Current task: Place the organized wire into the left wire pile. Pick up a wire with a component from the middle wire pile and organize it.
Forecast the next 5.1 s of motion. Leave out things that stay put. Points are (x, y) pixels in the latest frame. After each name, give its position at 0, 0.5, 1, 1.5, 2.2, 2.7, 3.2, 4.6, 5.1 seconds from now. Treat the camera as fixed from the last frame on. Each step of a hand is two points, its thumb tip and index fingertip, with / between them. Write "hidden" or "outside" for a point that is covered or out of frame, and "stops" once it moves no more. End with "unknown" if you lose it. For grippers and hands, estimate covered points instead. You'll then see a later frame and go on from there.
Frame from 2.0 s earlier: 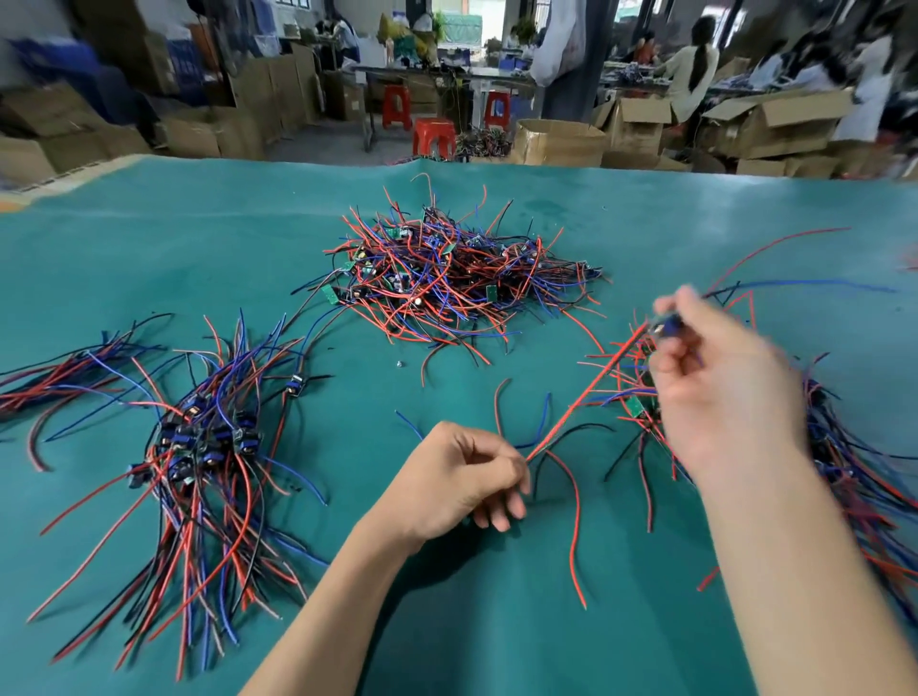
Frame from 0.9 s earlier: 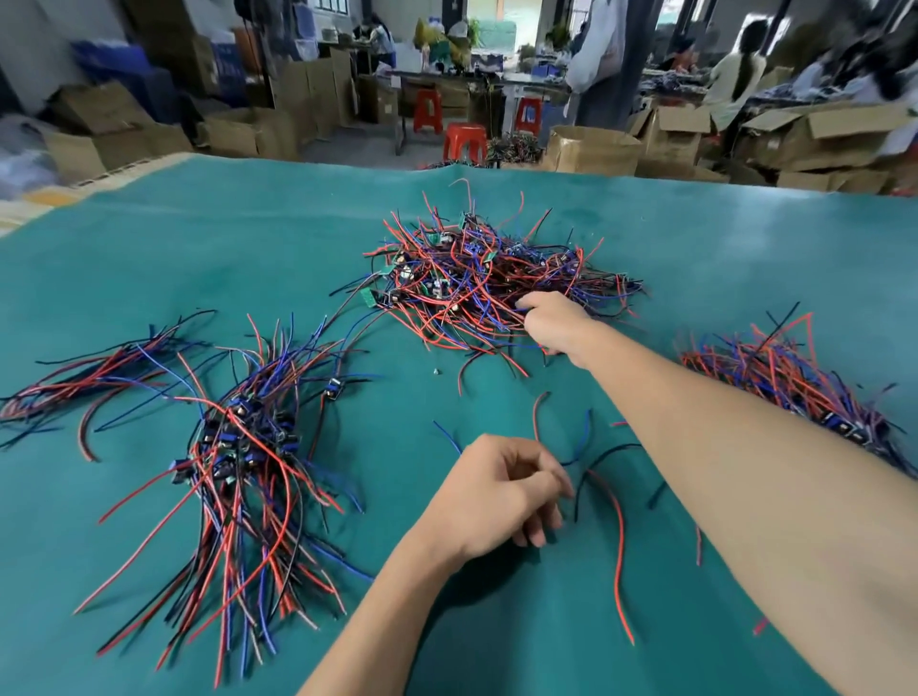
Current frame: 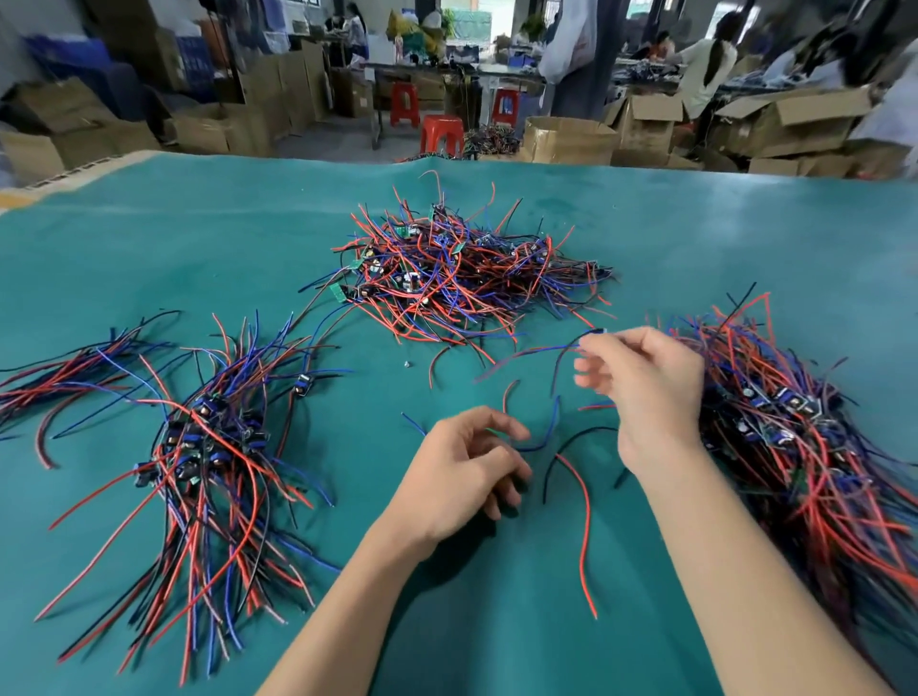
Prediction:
small circuit board with pink, blue and black wires: (597, 336) (494, 388) (507, 400) (517, 422) (495, 395) (624, 324) (754, 397) hidden hidden
small circuit board with red, black and blue wires: hidden hidden hidden hidden hidden hidden hidden (550, 333) (497, 393)
left hand: (506, 458)/(521, 443) (499, 400)/(517, 423) (514, 409)/(522, 431) (526, 433)/(529, 453) (501, 419)/(515, 429) (521, 449)/(538, 471) (520, 447)/(534, 466) (496, 438)/(514, 433) (494, 413)/(491, 431)
right hand: (583, 346)/(598, 354) (496, 394)/(487, 382) (501, 397)/(501, 390) (565, 363)/(564, 377) (488, 411)/(485, 411) (603, 332)/(608, 336) (746, 385)/(764, 390) (558, 345)/(547, 342) (510, 491)/(493, 511)

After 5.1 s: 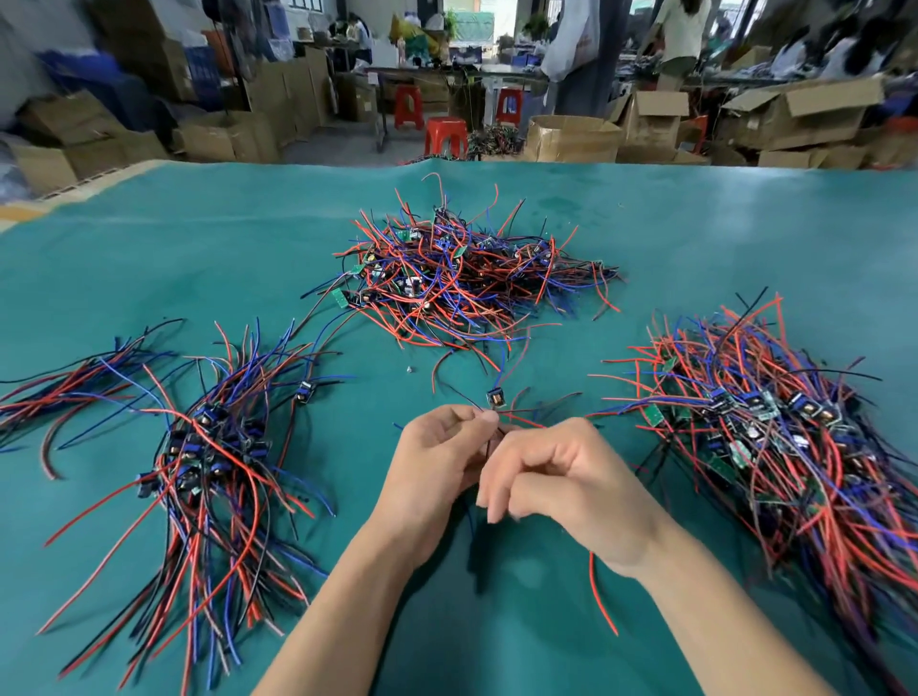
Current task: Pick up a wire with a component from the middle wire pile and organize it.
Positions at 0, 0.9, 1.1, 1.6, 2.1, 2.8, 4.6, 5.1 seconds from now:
small circuit board with red, black and blue wires: (496, 397) (636, 363) (656, 351) (526, 416) (532, 445) (520, 414) hidden hidden
left hand: (495, 418)/(492, 436) (488, 412)/(482, 396) (506, 414)/(471, 378) (536, 429)/(546, 440) (528, 450)/(536, 479) (507, 431)/(531, 442) (500, 449)/(516, 458) (508, 451)/(524, 464)
right hand: (509, 499)/(491, 520) (647, 358)/(620, 349) (663, 348)/(633, 338) (526, 402)/(519, 414) (585, 377)/(589, 380) (501, 421)/(498, 422) (396, 299)/(395, 300) (521, 324)/(505, 323)

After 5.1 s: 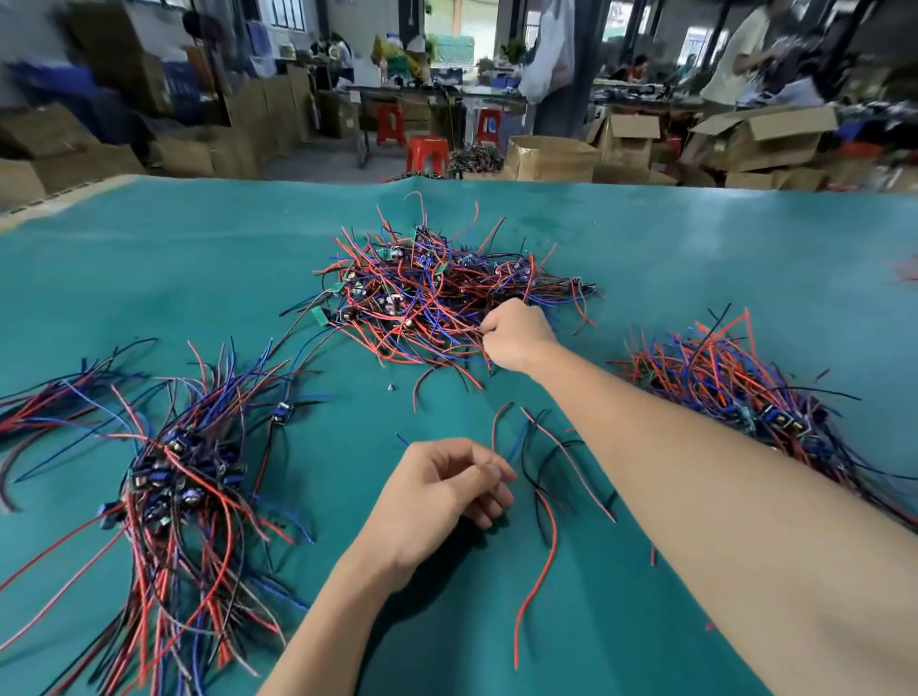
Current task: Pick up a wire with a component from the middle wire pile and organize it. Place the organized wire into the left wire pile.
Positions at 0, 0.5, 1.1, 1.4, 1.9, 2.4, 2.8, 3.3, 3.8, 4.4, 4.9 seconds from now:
green circuit board with red, blue and pink wires: hidden hidden hidden hidden (455, 319) (452, 404) (484, 431) (494, 440) (511, 447) (495, 425) (507, 427)
few loose dark wires: (483, 330) (496, 341) (482, 482) (497, 483) (493, 487) hidden hidden hidden hidden hidden hidden
left hand: (490, 471)/(506, 484) (485, 470)/(498, 463) (463, 423)/(496, 438) (490, 436)/(477, 405) (491, 447)/(494, 409) (459, 413)/(472, 416) (475, 441)/(492, 434) (504, 446)/(512, 444) (501, 447)/(509, 484) (490, 431)/(509, 459) (503, 450)/(521, 461)
right hand: (502, 341)/(487, 340) (524, 351)/(522, 336) (503, 520)/(501, 513) (505, 408)/(519, 425) (454, 317)/(458, 328) (509, 465)/(500, 483) (493, 425)/(510, 430) (495, 434)/(505, 432) (540, 402)/(542, 398) (657, 365)/(661, 364) (508, 413)/(506, 410)

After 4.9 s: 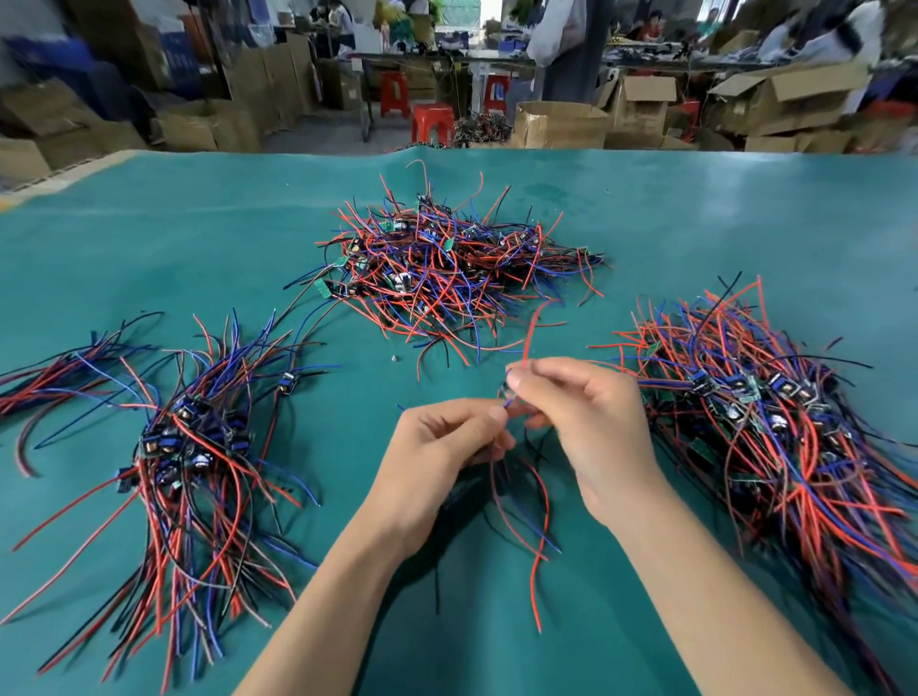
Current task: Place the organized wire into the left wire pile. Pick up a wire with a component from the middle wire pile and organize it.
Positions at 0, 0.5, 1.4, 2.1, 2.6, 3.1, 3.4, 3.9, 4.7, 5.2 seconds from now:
green circuit board with red, blue and pink wires: (508, 392) (503, 388) (729, 214) (59, 524) (46, 529) stops
small circuit board with red, pink and blue wires: hidden hidden hidden hidden hidden (439, 264) (481, 235) (491, 391) (448, 372) (494, 391)
left hand: (504, 415)/(522, 426) (502, 411)/(508, 442) (516, 454)/(531, 471) unknown
right hand: (509, 379)/(507, 377) (495, 400)/(498, 380) (748, 217)/(758, 199) (297, 323)/(320, 322) (416, 311)/(395, 300) (438, 270)/(438, 269) (487, 228)/(481, 231) (491, 416)/(489, 385) (479, 427)/(470, 428) (504, 387)/(497, 380)

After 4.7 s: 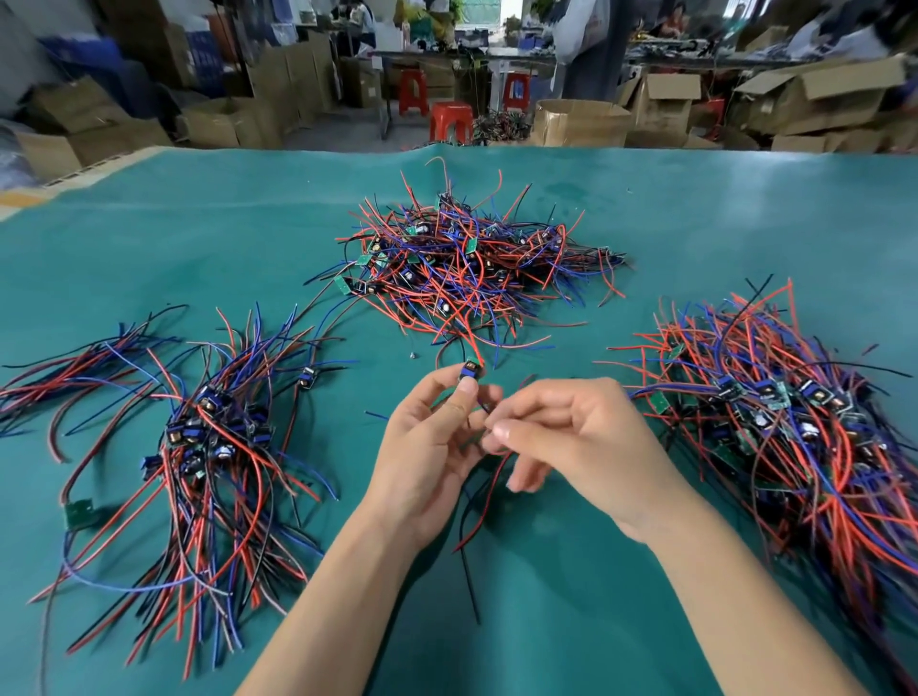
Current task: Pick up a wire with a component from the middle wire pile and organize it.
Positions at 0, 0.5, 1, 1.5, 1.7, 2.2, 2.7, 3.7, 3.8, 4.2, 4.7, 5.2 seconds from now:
small circuit board with red, pink and blue wires: (470, 370) (517, 391) (546, 409) (555, 410) (518, 372) (596, 344) (856, 249) hidden hidden hidden hidden hidden
loose blue wire: hidden hidden hidden hidden hidden hidden hidden (499, 311) (523, 275) (505, 441) hidden hidden
left hand: (477, 385)/(481, 375) (520, 409)/(528, 419) (540, 431)/(552, 455) (533, 432)/(553, 454) (503, 402)/(527, 409) (538, 426)/(558, 449) (527, 430)/(550, 441) (497, 414)/(506, 418) (494, 415)/(504, 416) (501, 405)/(513, 432) (483, 408)/(489, 386) (478, 411)/(492, 399)
right hand: (502, 427)/(492, 427) (527, 386)/(519, 380) (593, 353)/(598, 351) (710, 333)/(713, 326) (637, 340)/(633, 340) (581, 346)/(573, 365) (840, 249)/(833, 287) (496, 304)/(507, 316) (520, 289)/(521, 308) (481, 457)/(517, 473) (454, 302)/(461, 297) (447, 335)/(447, 315)

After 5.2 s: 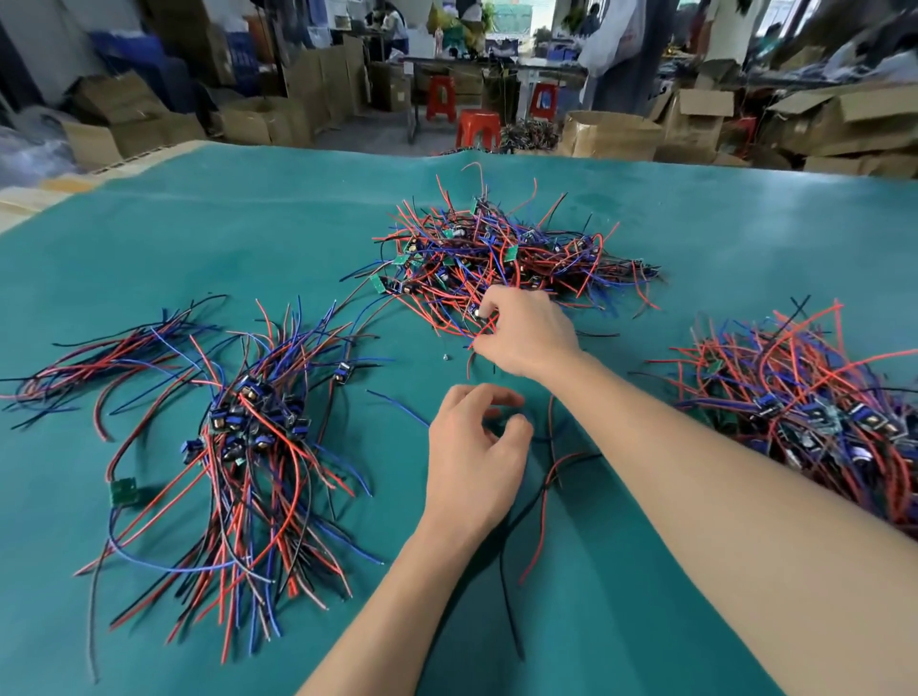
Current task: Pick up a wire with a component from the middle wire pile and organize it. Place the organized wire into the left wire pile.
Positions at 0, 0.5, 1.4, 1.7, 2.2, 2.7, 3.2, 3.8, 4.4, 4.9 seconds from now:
small circuit board with blue, pink, red and black wires: hidden (519, 304) (525, 389) (569, 421) (557, 417) (564, 439) (575, 456) (555, 411) (716, 329) (860, 407)
left hand: (514, 417)/(530, 406) (507, 419)/(522, 405) (516, 403)/(516, 386) (550, 433)/(563, 422) (565, 426)/(565, 443) (566, 445)/(566, 468) (577, 459)/(578, 484) (531, 412)/(563, 420) (552, 440)/(568, 465) (548, 434)/(560, 452)
right hand: (480, 339)/(481, 319) (521, 307)/(519, 307) (549, 434)/(542, 430) (560, 392)/(555, 411) (555, 408)/(554, 406) (562, 398)/(574, 418) (660, 364)/(670, 383) (540, 411)/(543, 414) (708, 327)/(709, 337) (848, 401)/(879, 410)

